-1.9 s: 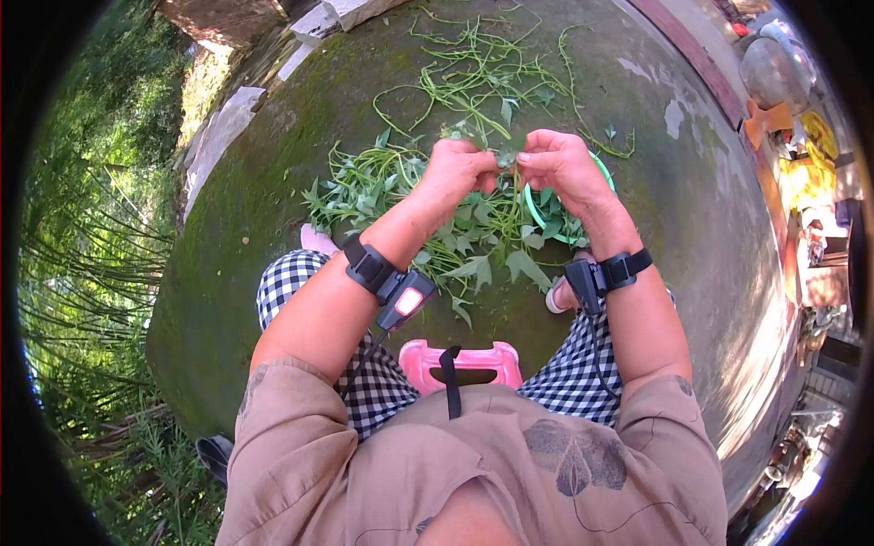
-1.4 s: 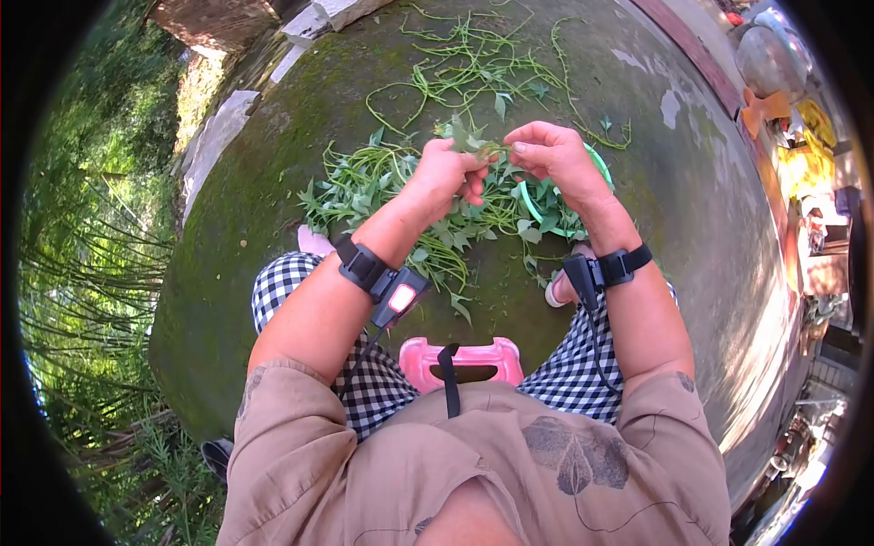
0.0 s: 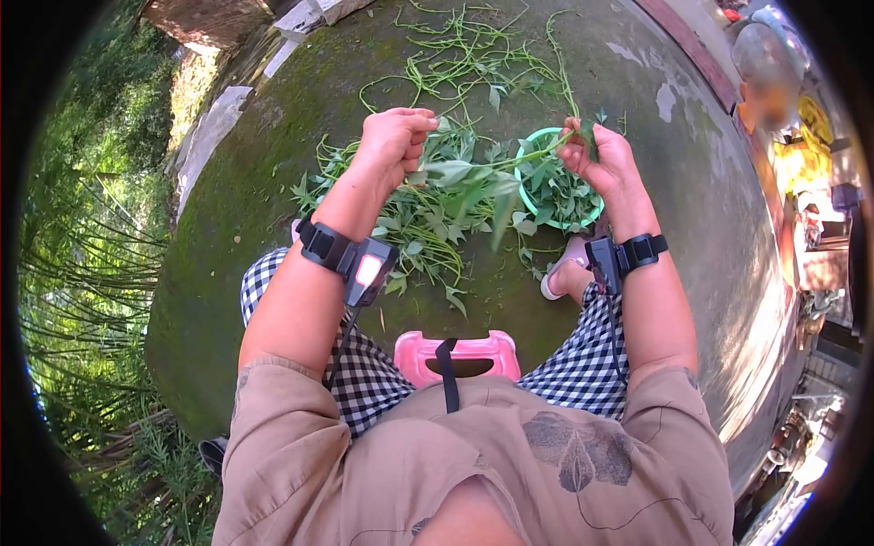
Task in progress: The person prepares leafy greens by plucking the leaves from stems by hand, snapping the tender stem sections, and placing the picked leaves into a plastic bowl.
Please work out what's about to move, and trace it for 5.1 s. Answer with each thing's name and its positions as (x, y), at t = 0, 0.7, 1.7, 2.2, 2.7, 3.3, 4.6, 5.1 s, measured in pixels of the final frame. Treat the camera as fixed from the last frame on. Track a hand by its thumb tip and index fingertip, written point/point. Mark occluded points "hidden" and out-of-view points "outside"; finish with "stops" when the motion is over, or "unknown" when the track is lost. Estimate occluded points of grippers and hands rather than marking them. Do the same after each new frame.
long leafy vine stem: (511, 164) (499, 192) (493, 176) (517, 162) (538, 172) (521, 174) (533, 160) (535, 159)
left hand: (432, 117)/(433, 118) (487, 167)/(492, 168) (484, 178)/(487, 187) (424, 114)/(438, 114) (445, 128)/(442, 118) (496, 197)/(491, 199) (383, 98)/(394, 98) (492, 168)/(488, 168)
right hand: (580, 123)/(567, 122) (534, 124)/(522, 124) (509, 155)/(502, 153) (548, 138)/(541, 138) (570, 148)/(564, 148) (543, 144)/(540, 150) (564, 123)/(563, 133) (554, 122)/(556, 132)

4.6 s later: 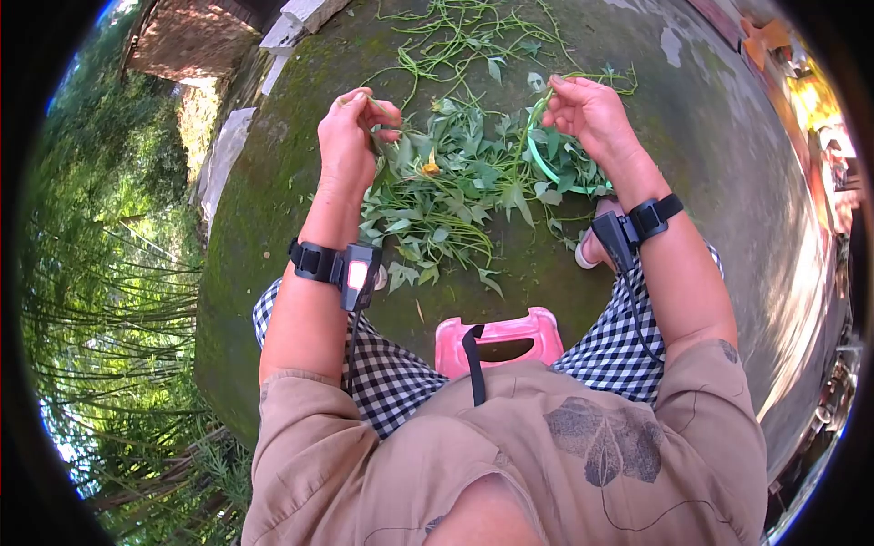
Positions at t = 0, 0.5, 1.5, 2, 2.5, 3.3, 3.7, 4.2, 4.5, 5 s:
long leafy vine stem: (530, 126) (532, 124) (559, 77) hidden hidden hidden hidden hidden hidden hidden
small bunch of tender leaves: hidden hidden (464, 213) (451, 197) (454, 190) (577, 129) (573, 137) hidden hidden hidden
left hand: (358, 95)/(370, 92) (486, 141)/(483, 143) (456, 161)/(458, 164) (435, 146)/(448, 146) (425, 128)/(447, 133) (484, 101)/(511, 107) (380, 84)/(406, 83) (322, 98)/(340, 89) (307, 112)/(322, 105) (305, 119)/(320, 112)
right hand: (554, 79)/(556, 90) (543, 80)/(549, 91) (556, 75)/(561, 84) (503, 83)/(497, 74) (447, 183)/(453, 158) (599, 118)/(592, 106) (617, 134)/(631, 116) (500, 214)/(496, 202) (472, 233)/(468, 228) (455, 230)/(456, 225)

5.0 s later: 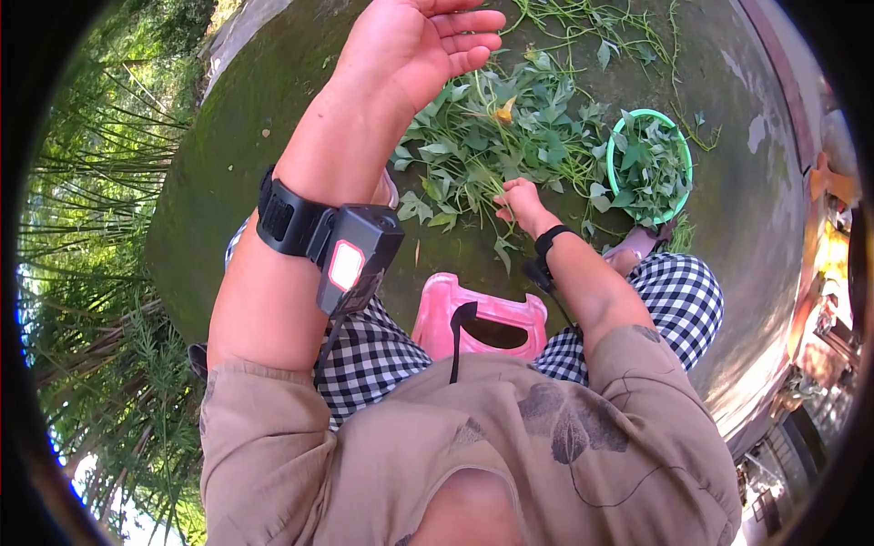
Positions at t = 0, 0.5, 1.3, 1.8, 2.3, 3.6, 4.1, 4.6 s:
branched green shoot with broad leaves: (489, 186) (516, 34) (662, 31) (649, 30) (650, 44) (724, 68) (731, 80) (682, 51)
left hand: outside outside (658, 55)/(661, 49) (644, 30)/(637, 38) outside/(600, 5) (586, 65)/(600, 80) (587, 43)/(603, 57) (662, 116)/(656, 107)
right hand: (499, 193)/(501, 189) (562, 112)/(555, 108) (644, 111)/(629, 106) (641, 118)/(632, 114) (656, 110)/(640, 107) (717, 118)/(704, 107) (717, 122)/(706, 115) (677, 111)/(670, 102)

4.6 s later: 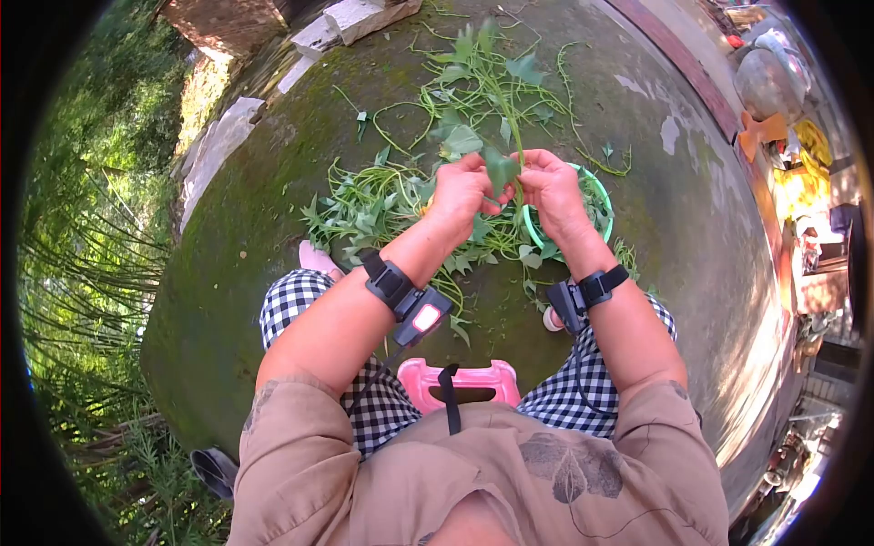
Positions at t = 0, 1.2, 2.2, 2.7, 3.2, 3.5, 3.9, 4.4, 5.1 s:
branched green shoot with broad leaves: (508, 116) (505, 119) (514, 129) (495, 123) (490, 136) (539, 130) (494, 145) (482, 191) (493, 215)
left hand: (504, 172)/(503, 166) (500, 194)/(508, 195) (515, 205)/(520, 207) (508, 178)/(521, 206) (514, 232)/(519, 232) (533, 280)/(539, 280) (485, 191)/(499, 189) (463, 173)/(471, 167) (479, 212)/(478, 209)
right hand: (517, 162)/(513, 158) (511, 149)/(503, 158) (531, 160)/(523, 163) (516, 157)/(509, 156) (515, 166)/(515, 171) (541, 153)/(537, 159) (524, 167)/(522, 155) (491, 188)/(491, 191) (509, 236)/(511, 230)

